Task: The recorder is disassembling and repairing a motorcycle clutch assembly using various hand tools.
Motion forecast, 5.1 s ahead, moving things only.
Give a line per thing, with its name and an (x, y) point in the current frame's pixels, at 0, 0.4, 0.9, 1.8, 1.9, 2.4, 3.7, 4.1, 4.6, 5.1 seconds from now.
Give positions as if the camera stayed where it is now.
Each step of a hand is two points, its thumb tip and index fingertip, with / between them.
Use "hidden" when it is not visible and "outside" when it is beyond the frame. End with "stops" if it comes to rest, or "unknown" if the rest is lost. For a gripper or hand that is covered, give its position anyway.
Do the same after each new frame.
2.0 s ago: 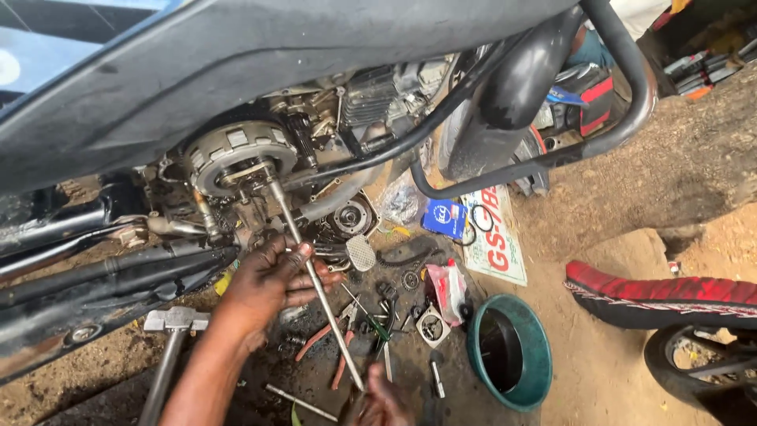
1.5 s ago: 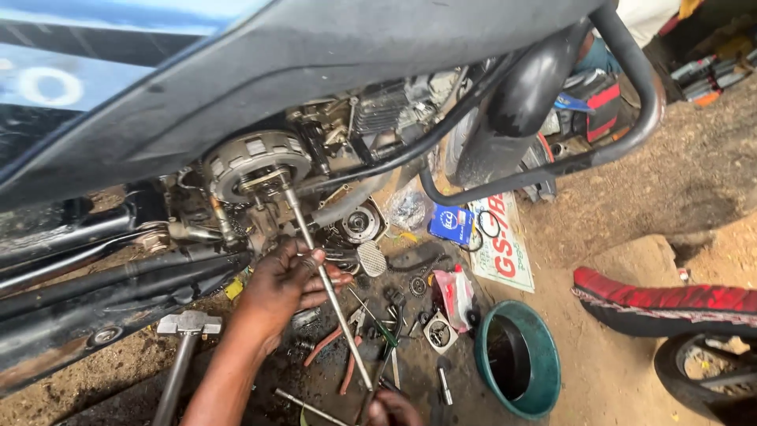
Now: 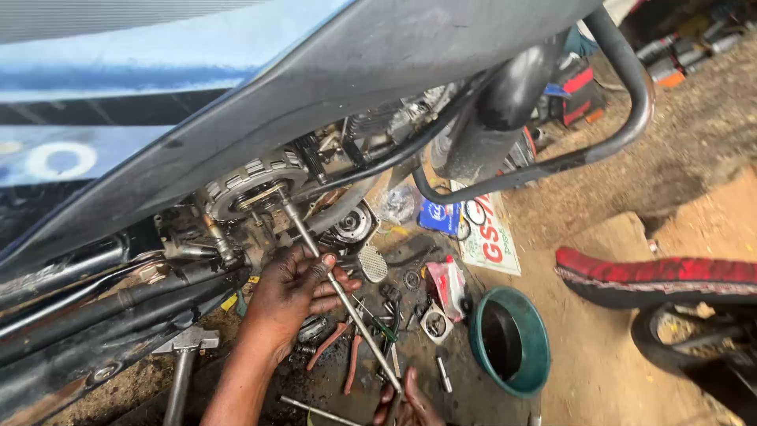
long T-handle socket wrench: (343, 296) (338, 301) (339, 304) (342, 303) (339, 315) (337, 320) (317, 333) (315, 328) (308, 318) (314, 318)
left hand: (325, 259)/(333, 258) (323, 262)/(332, 261) (318, 262)/(327, 257) (315, 266)/(322, 256) (318, 267)/(326, 258) (318, 274)/(322, 261) (294, 289)/(315, 280) (299, 288)/(318, 287) (296, 283)/(310, 277) (289, 276)/(305, 263)

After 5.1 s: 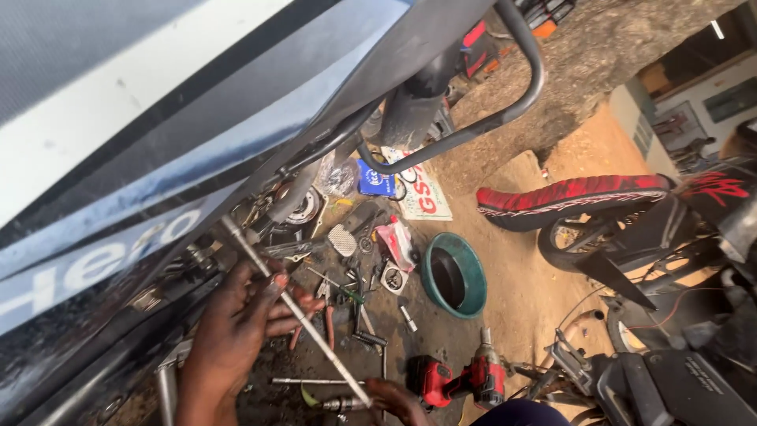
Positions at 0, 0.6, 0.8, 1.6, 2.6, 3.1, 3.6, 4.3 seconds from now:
long T-handle socket wrench: (298, 312) (275, 298) (288, 293) stops
left hand: (270, 280)/(279, 264) (274, 266)/(274, 253) (280, 261)/(277, 245) (280, 261)/(267, 243) stops
right hand: outside/(369, 402) (371, 394)/(376, 384) (378, 394)/(375, 391) (370, 405)/(380, 385) (398, 378)/(374, 385) (395, 376)/(381, 371) (381, 381)/(371, 373) (378, 395)/(375, 385)

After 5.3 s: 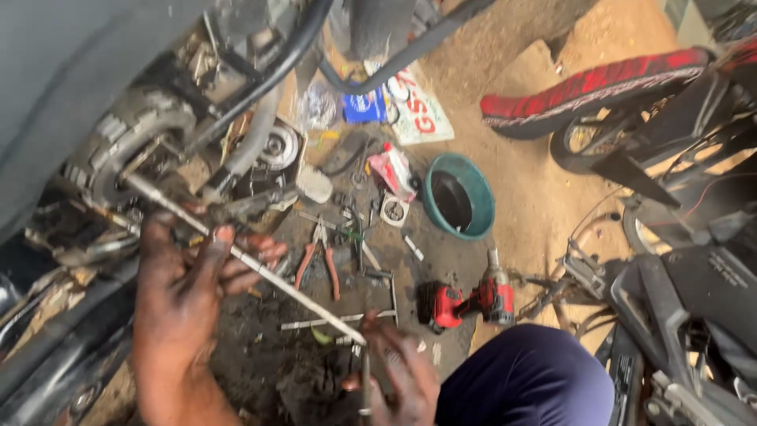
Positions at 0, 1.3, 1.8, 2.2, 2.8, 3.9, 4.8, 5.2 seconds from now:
long T-handle socket wrench: (248, 262) (265, 258) (263, 250) (268, 258) (286, 260) (274, 249) (285, 234) (273, 229)
left hand: (222, 235)/(205, 213) (242, 220)/(228, 201) (237, 214)/(227, 197) (233, 213)/(224, 199) (248, 213)/(244, 199) (247, 211)/(248, 205) (246, 198)/(245, 190) (201, 234)/(188, 217)
right hand: (363, 371)/(377, 342) (362, 341)/(355, 324) (358, 348)/(349, 312) (365, 348)/(359, 320) (368, 357)/(408, 331) (392, 300)/(356, 324) (415, 293)/(391, 275) (332, 275)/(332, 258)

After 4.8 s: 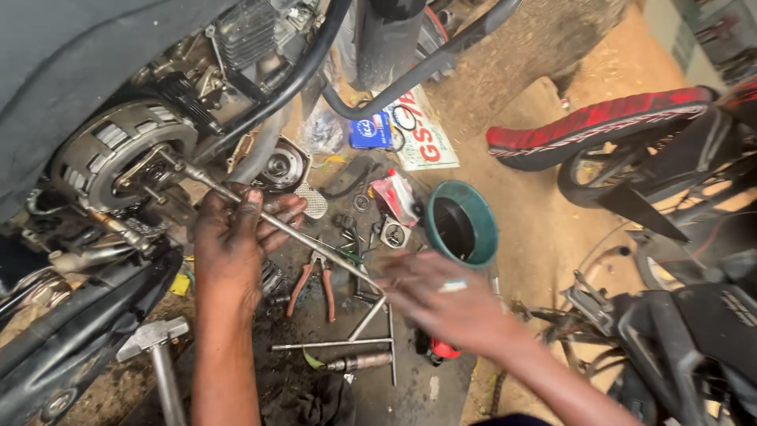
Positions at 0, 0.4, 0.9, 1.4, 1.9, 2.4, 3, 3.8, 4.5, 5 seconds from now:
long T-handle socket wrench: (291, 231) (280, 226) (284, 225) (281, 226) (282, 232) (286, 245) (253, 281) (254, 282) (259, 264) (260, 263)
left hand: (256, 194)/(254, 187) (211, 226)/(199, 210) (52, 213)/(117, 214) (158, 203)/(171, 191) (158, 204)/(186, 191) (168, 211)/(188, 202) (190, 233)/(203, 217) (174, 221)/(182, 204) (178, 209)/(189, 199) (196, 209)/(205, 201)
right hand: (415, 295)/(393, 276) (334, 274)/(335, 257) (337, 271)/(346, 261) (370, 269)/(370, 269) (357, 286)/(358, 283) (380, 305)/(366, 311) (323, 341)/(329, 332) (336, 348)/(330, 309) (367, 324)/(352, 328) (379, 323)/(368, 322)

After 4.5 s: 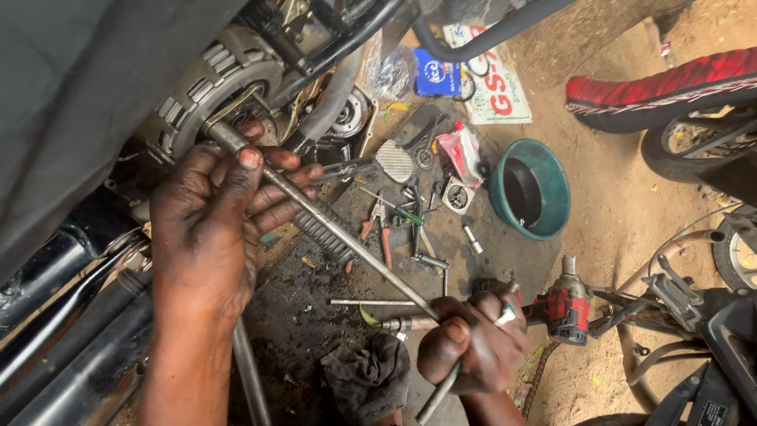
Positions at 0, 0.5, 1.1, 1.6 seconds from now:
long T-handle socket wrench: (337, 231) (340, 231) (367, 233) (363, 235)
left hand: (248, 155)/(260, 143) (269, 157)/(280, 148) (311, 169)/(299, 133) (318, 182)/(282, 125)
right hand: (460, 318)/(434, 317) (471, 316)/(453, 311) (418, 315)/(430, 297) (412, 315)/(427, 294)

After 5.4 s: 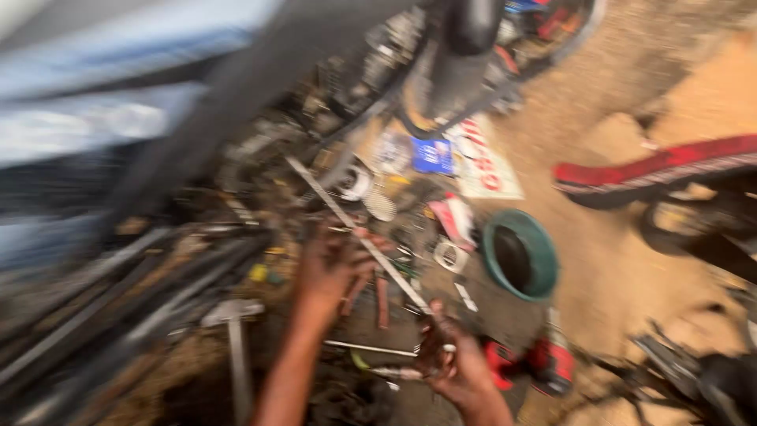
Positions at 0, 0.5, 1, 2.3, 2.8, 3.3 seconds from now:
long T-handle socket wrench: (361, 237) (375, 239) (380, 243) (368, 242) (380, 242) (379, 254)
left hand: (373, 249)/(364, 235) (368, 231)/(368, 222) (366, 227)/(369, 221) (355, 227)/(356, 218) (359, 221)/(356, 214) (363, 231)/(365, 232)
right hand: (452, 321)/(440, 315) (448, 319)/(445, 317) (460, 309)/(441, 325) (428, 323)/(438, 307) (459, 303)/(453, 299) (467, 342)/(476, 322)

